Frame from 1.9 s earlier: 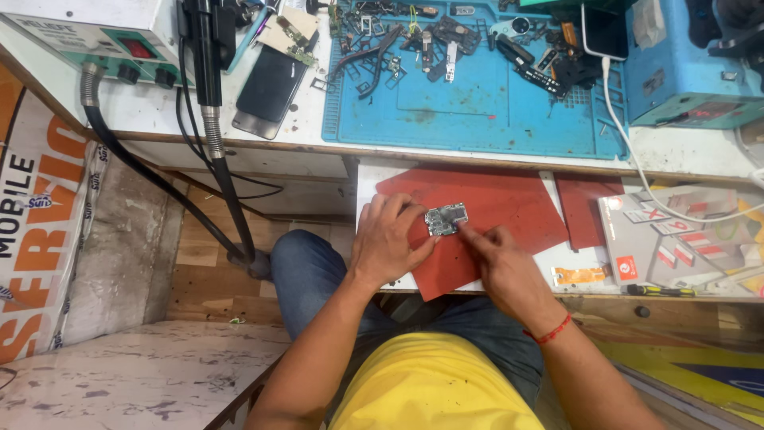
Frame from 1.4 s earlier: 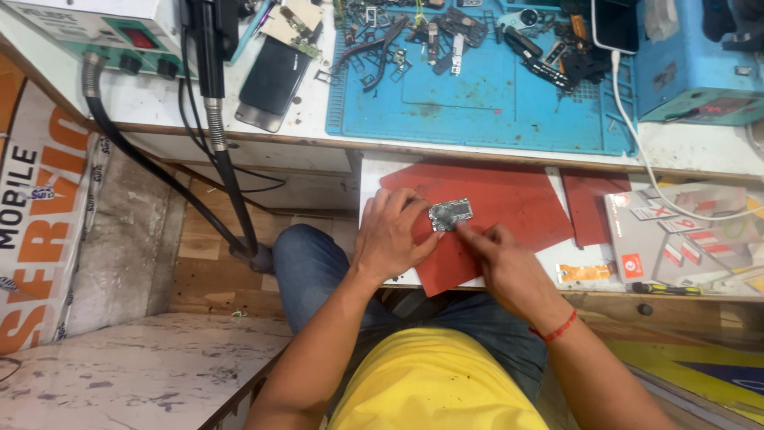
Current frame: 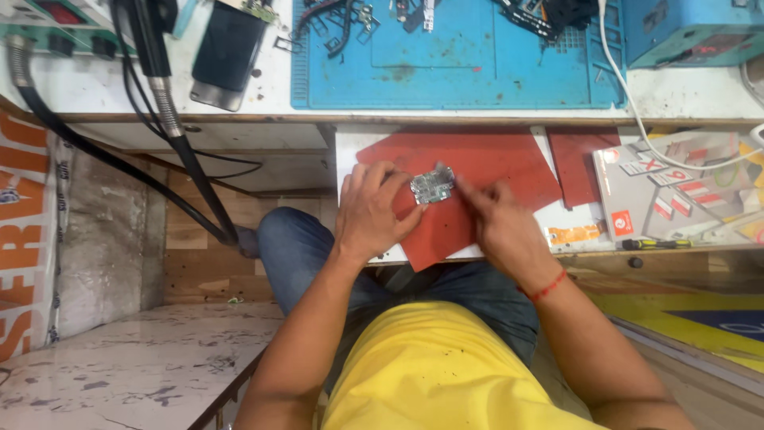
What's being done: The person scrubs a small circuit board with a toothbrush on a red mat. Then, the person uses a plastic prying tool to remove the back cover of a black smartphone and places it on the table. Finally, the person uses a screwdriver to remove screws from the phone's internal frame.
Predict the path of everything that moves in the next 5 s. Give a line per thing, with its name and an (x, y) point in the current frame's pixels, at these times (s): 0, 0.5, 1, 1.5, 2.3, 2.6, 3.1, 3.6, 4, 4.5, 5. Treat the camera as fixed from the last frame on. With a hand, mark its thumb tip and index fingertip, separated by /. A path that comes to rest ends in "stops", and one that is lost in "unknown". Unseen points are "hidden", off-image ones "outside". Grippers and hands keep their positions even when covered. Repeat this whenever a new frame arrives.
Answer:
small circuit board: (432, 185) (432, 183) (431, 182) (432, 184) (427, 168) (426, 162) (421, 159) (415, 156) (415, 156) hidden hidden
purple and teal toothbrush: (463, 192) (466, 179) (463, 178) (461, 181) (523, 196) stops
black smartphone with white label: hidden hidden hidden hidden hidden hidden (458, 178) (428, 209) (416, 190) (418, 198) (412, 197)
left hand: (420, 208)/(409, 177) (420, 208)/(410, 175) (419, 208)/(409, 175) (422, 207)/(411, 175) (422, 188)/(410, 158) (421, 184)/(408, 152) (400, 188)/(394, 156) (433, 208)/(436, 192) (417, 181)/(422, 167) (424, 188)/(428, 175) (416, 185)/(422, 171)

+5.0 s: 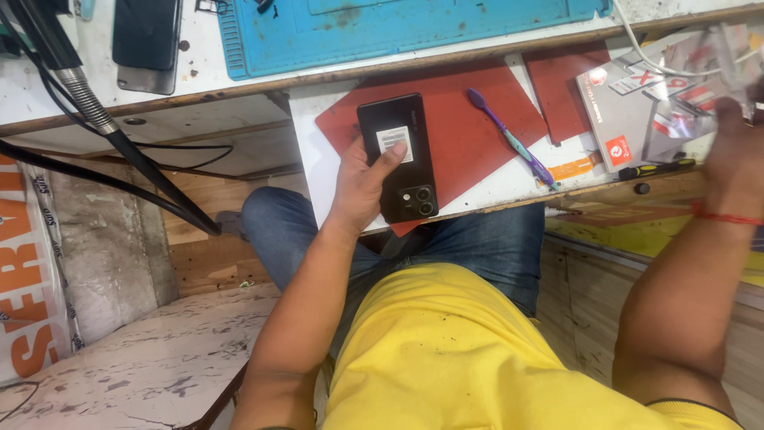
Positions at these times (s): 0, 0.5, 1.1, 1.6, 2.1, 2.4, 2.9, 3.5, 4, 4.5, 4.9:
black smartphone with white label: (398, 159) (383, 144) (395, 142) (409, 142) (421, 155) (425, 160) (426, 165) (425, 167) (429, 156) (430, 150) (433, 150)
white plastic prying tool: hidden (626, 74) (591, 98) (552, 122) (556, 90) (561, 101) (559, 109) (556, 123) (555, 120) (561, 96) (580, 72)
left hand: (399, 145)/(404, 129) (343, 151)/(406, 115) (336, 115)/(422, 105) (351, 96)/(432, 101) (358, 100)/(445, 102) (362, 103)/(455, 102) (363, 110)/(457, 108) (367, 116)/(456, 114) (395, 113)/(460, 118) (428, 113)/(459, 113) (407, 108)/(459, 107)

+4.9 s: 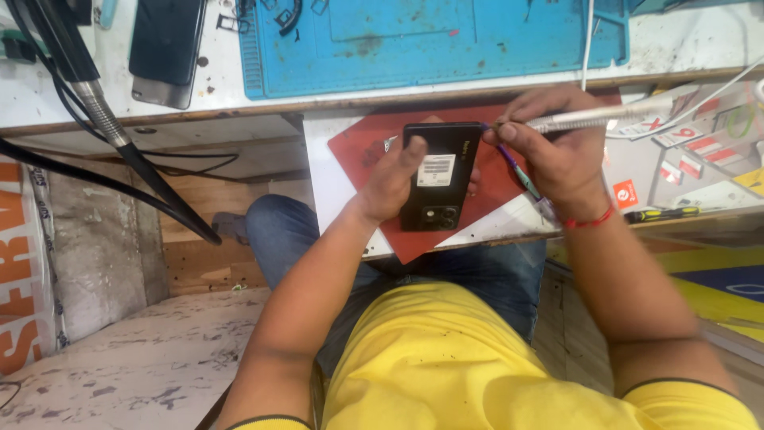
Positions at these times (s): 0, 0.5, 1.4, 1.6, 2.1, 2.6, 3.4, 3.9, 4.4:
black smartphone with white label: (437, 177) (437, 210) (444, 223) (444, 224) (445, 224) (445, 222) (443, 190) (441, 190) (432, 226)
white plastic prying tool: (585, 117) (591, 153) (578, 185) (580, 192) (569, 189) (565, 198) (542, 149) (550, 141) (604, 179)
left hand: (415, 136)/(466, 137) (393, 152)/(469, 163) (374, 181)/(447, 148) (374, 184)/(450, 151) (380, 185)/(446, 159) (382, 195)/(444, 164) (411, 187)/(444, 135) (404, 176)/(449, 133) (389, 174)/(455, 155)
right hand: (506, 129)/(523, 124) (501, 151)/(523, 141) (494, 170)/(511, 161) (491, 171)/(513, 164) (485, 170)/(511, 166) (479, 163)/(506, 166) (468, 136)/(488, 140) (482, 137)/(500, 136) (517, 180)/(532, 168)

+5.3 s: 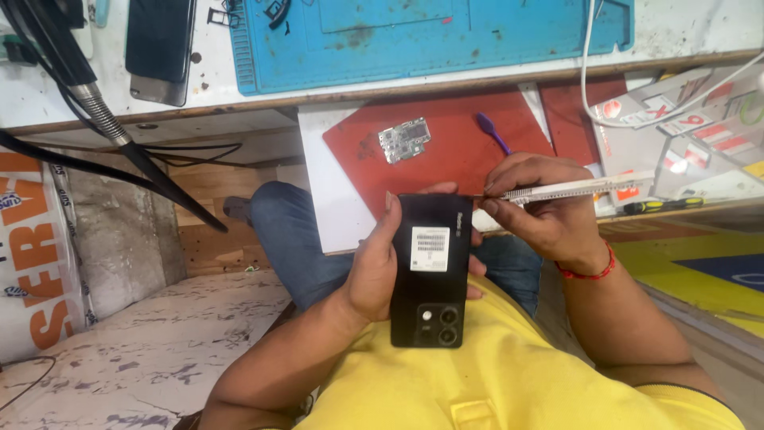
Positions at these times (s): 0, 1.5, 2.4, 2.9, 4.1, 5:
black smartphone with white label: (431, 269) (445, 236) (448, 245) stops
white plastic prying tool: (567, 189) (589, 171) (599, 204) (594, 198) (588, 181) (583, 199)
left hand: (385, 197)/(453, 189) (404, 164)/(472, 163) (404, 177)/(473, 174) (390, 186)/(461, 171) (404, 180)/(468, 177) (389, 189)/(456, 170)
right hand: (492, 207)/(494, 195) (503, 181)/(511, 174) (510, 189)/(522, 186) (504, 189)/(523, 185) (505, 191)/(508, 184) (499, 190)/(517, 181)

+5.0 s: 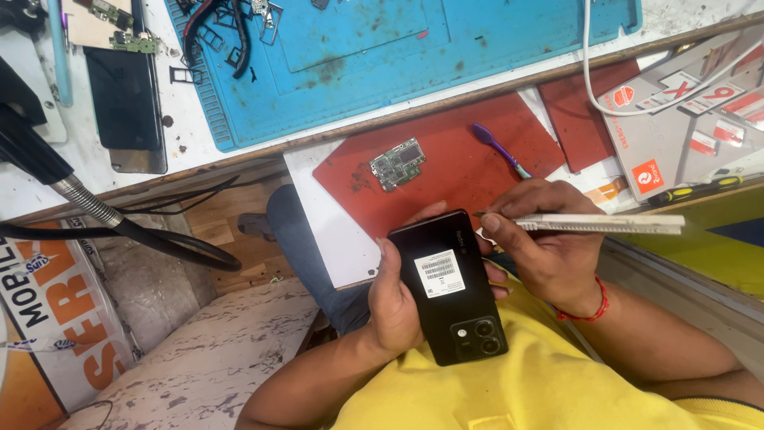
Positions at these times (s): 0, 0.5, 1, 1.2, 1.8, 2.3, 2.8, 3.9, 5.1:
black smartphone with white label: (448, 287) (442, 281) (447, 280) (447, 278) (446, 277) (443, 271) (441, 268) (441, 271) (437, 275)
white plastic prying tool: (585, 223) (571, 228) (569, 235) (560, 235) (556, 234) (524, 278) (523, 253) (512, 275) (529, 203)
left hand: (377, 239)/(446, 204) (368, 235)/(433, 200) (370, 244)/(432, 205) (370, 244)/(430, 205) (371, 244)/(429, 206) (387, 270)/(426, 213) (397, 277)/(427, 214) (407, 276)/(431, 213) (387, 262)/(432, 209)
right hand: (493, 220)/(511, 209) (489, 222)/(503, 210) (481, 217)/(500, 209) (474, 216)/(488, 211) (470, 215)/(487, 209) (456, 222)/(472, 221) (455, 216)/(464, 210) (452, 215)/(465, 220) (462, 208)/(466, 217)

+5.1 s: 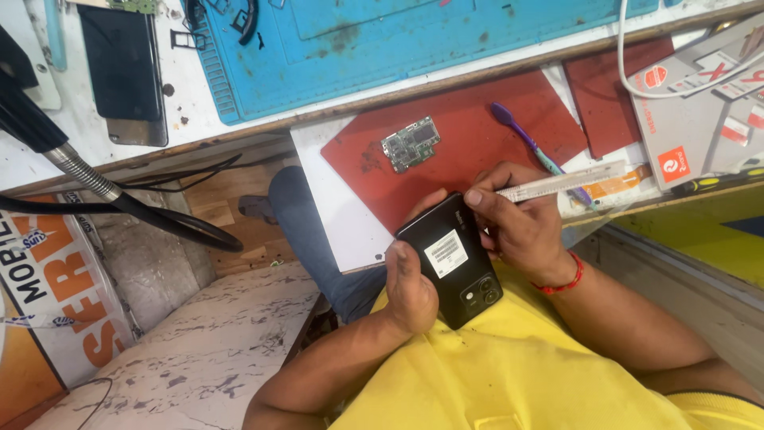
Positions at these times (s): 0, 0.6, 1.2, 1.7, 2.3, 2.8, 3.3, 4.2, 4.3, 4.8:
white plastic prying tool: (553, 184) (550, 170) (530, 171) (522, 175) (611, 126) (604, 132) stops
left hand: (398, 244)/(444, 191) (428, 221)/(422, 194) (468, 224)/(461, 194) (472, 227)/(460, 197) (469, 232)/(449, 206) (467, 237)/(455, 203) (460, 251)/(431, 180) (397, 211)/(469, 191) (396, 213)/(467, 191) (404, 227)/(468, 191)
right hand: (475, 192)/(479, 201) (486, 193)/(484, 195) (492, 184)/(494, 190) (487, 189)/(487, 192) (550, 147)/(565, 145) (485, 230)/(492, 190) (460, 237)/(473, 218) (464, 219)/(481, 210) (461, 220)/(479, 206) (452, 237)/(466, 202)

